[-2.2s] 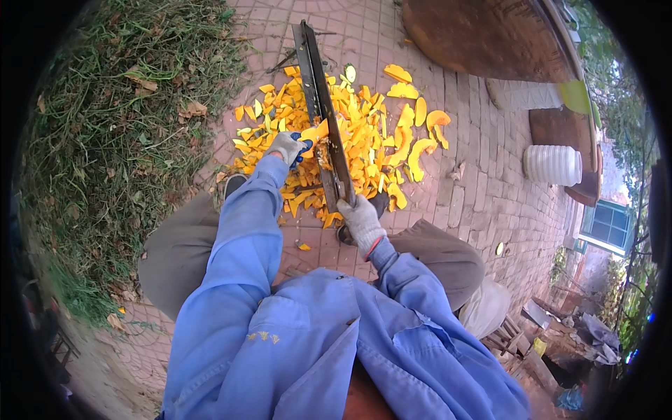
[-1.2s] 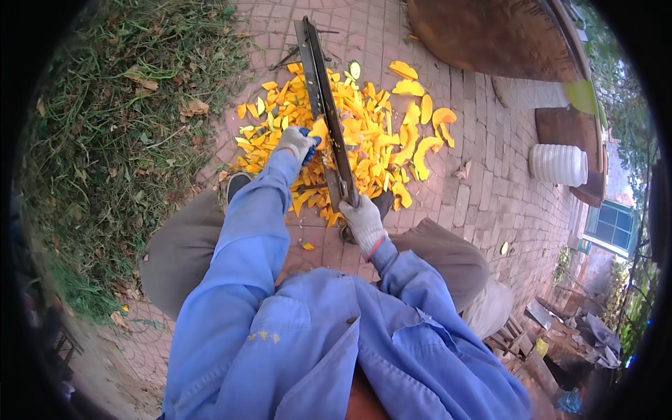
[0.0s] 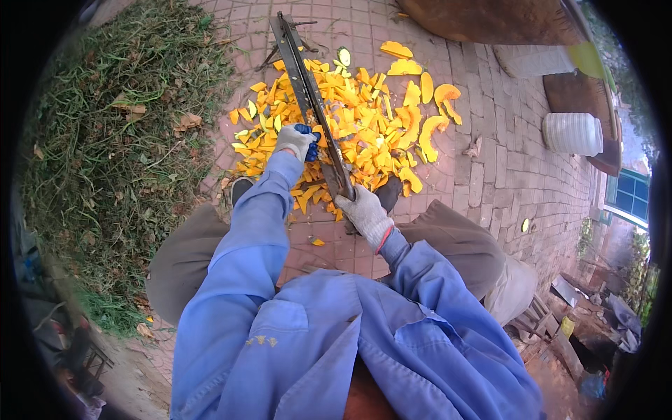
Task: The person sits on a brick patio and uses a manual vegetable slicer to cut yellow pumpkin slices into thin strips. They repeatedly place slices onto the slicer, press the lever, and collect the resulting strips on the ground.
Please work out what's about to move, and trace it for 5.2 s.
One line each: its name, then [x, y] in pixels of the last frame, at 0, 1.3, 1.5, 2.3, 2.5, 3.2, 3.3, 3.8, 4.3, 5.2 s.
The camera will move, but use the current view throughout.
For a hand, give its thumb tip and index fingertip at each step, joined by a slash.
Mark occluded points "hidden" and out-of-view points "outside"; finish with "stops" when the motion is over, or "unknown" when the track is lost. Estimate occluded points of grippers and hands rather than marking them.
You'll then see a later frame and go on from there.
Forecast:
bunch of curved pumpkin slices: [427, 134] [428, 127] [429, 133] [411, 115] [416, 112] [411, 101] [412, 98] [358, 158] [370, 176] [303, 171]
left hand: [313, 135]/[311, 134] [353, 148]/[355, 133] [353, 148]/[354, 133] [353, 147]/[351, 132] [354, 148]/[354, 132] [359, 148]/[349, 115] [364, 139]/[354, 107] [348, 134]/[347, 122] [352, 180]/[356, 152] [297, 173]/[297, 164]
right hand: [336, 198]/[347, 200] [413, 147]/[427, 141] [408, 147]/[426, 144] [403, 130]/[409, 143] [401, 119]/[399, 126] [393, 114]/[401, 121] [397, 117]/[407, 122] [369, 152]/[363, 142] [436, 141]/[435, 132] [363, 156]/[359, 159]

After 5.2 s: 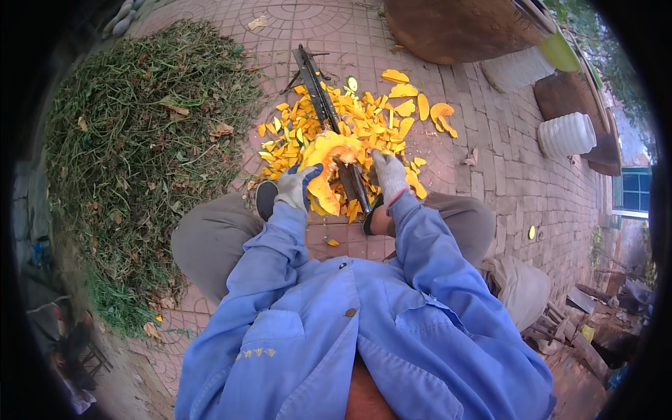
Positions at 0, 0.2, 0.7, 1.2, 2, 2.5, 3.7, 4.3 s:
bunch of curved pumpkin slices: [326, 160] [310, 151] [316, 148] [320, 146] [323, 151] [326, 153] [328, 149] [329, 143]
left hand: [320, 165]/[320, 160] [301, 155]/[299, 152] [308, 151]/[306, 148] [308, 150]/[304, 147] [314, 154]/[312, 150] [319, 155]/[316, 150] [326, 148]/[325, 143] [324, 144]/[316, 142]
right hand: [373, 156]/[370, 161] [354, 176]/[358, 182] [357, 183]/[365, 181] [359, 183]/[367, 182] [366, 177]/[376, 177] [366, 183]/[375, 181] stops

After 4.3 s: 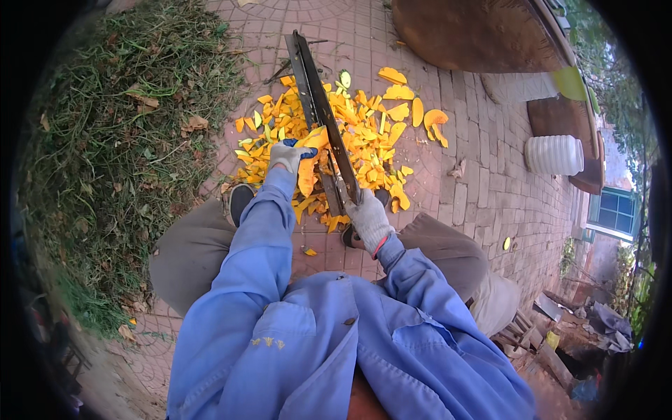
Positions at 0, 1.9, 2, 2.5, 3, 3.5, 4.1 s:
left hand: [306, 147]/[297, 144] [302, 156]/[300, 151] [302, 155]/[300, 151] [308, 150]/[304, 149] [317, 149]/[312, 148] [322, 145]/[315, 143] [312, 150]/[309, 152]
right hand: [348, 199]/[358, 195] [363, 197]/[373, 194] [359, 199]/[369, 195] [354, 204]/[363, 199] stops

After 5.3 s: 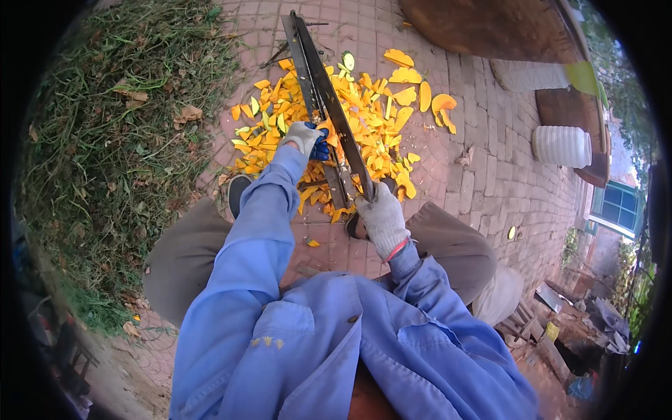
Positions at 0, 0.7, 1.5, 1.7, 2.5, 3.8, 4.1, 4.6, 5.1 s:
metal lever slicer: [332, 105] [326, 104] [327, 105] [333, 106] [307, 101] stops
oval pumpkin slice: [425, 96] [425, 96] [425, 96] [425, 96] [425, 96] [431, 85] [422, 87] [404, 108] [404, 108]
crescent pumpkin slice: [442, 103] [442, 103] [442, 103] [442, 103] [442, 103] [442, 103] [442, 103] [441, 104] [402, 126]
left hand: [325, 129]/[322, 132] [323, 127]/[318, 126] [321, 120]/[321, 117] [319, 120]/[318, 118] [355, 112]/[350, 106] [350, 121]/[349, 109] [349, 122]/[350, 110] [348, 122]/[350, 107] [345, 119]/[341, 107]
right hand: [361, 196]/[369, 185] [348, 198]/[358, 190] [353, 198]/[361, 189] [362, 196]/[372, 190] [403, 144]/[410, 145] [417, 96]/[431, 98] [409, 99]/[419, 98] [427, 120]/[442, 112] [388, 138]/[402, 131]

